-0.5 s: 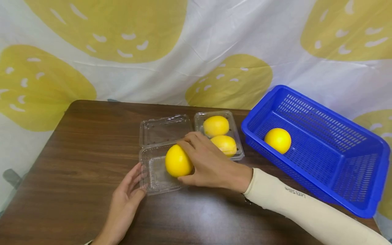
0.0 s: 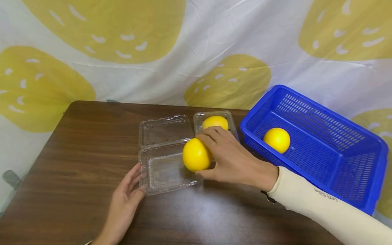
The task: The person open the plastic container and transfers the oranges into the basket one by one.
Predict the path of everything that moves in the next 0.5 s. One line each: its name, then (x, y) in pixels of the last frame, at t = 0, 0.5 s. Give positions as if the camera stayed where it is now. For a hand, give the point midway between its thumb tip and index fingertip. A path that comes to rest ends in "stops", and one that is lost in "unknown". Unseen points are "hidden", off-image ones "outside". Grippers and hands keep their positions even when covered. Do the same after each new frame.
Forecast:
yellow orange: (197, 154) (215, 147)
right hand: (199, 153) (216, 146)

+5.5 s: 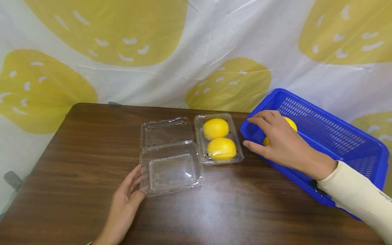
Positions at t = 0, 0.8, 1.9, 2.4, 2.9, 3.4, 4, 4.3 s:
open clear plastic clamshell container: (170, 156) (170, 156) (170, 156) (164, 155) (150, 151) (135, 145) (123, 140) (121, 139)
left hand: (149, 174) (149, 174) (149, 174) (145, 173) (127, 168) (112, 160) (98, 157) (90, 157)
right hand: (245, 132) (225, 156) (205, 176) (197, 169) (180, 167) (164, 164) (151, 160) (154, 161)

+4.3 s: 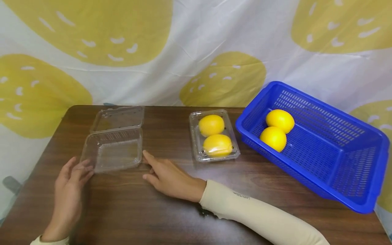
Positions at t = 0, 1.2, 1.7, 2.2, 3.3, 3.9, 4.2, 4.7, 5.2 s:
left hand: (86, 159) (122, 168) (142, 166) (153, 165) (179, 152) (191, 141) (193, 134) (195, 121) (198, 112)
right hand: (149, 161) (195, 173) (202, 171) (206, 171) (214, 166) (218, 164) (220, 163) (224, 162) (236, 156)

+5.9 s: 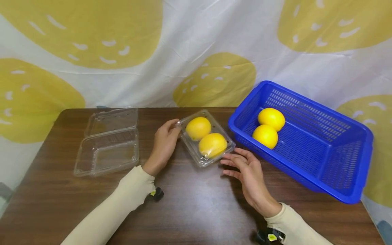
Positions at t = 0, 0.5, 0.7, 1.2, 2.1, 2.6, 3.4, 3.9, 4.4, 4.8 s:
clear plastic clamshell container with two oranges: (206, 138) (201, 141) (200, 142) (197, 147) (194, 154) (194, 158) stops
left hand: (183, 123) (175, 138) (174, 143) (170, 153) (171, 168) (172, 174) (180, 171) (198, 167) (213, 164) (217, 164)
right hand: (233, 151) (228, 150) (227, 150) (225, 150) (223, 153) (223, 154) (226, 164) stops

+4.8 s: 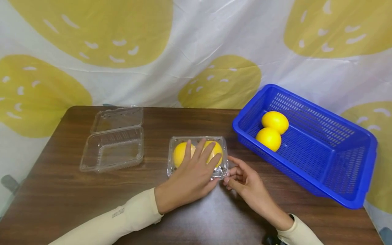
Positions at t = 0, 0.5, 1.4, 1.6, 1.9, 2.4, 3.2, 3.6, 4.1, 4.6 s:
left hand: (220, 165) (226, 164) (230, 164) stops

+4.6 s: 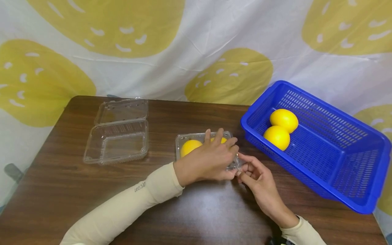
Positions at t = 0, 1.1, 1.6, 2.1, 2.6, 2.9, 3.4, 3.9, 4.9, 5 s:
left hand: (234, 159) (222, 161) (214, 162) (208, 162) (202, 162) (199, 163) (194, 162) (193, 162) (191, 160) (191, 159)

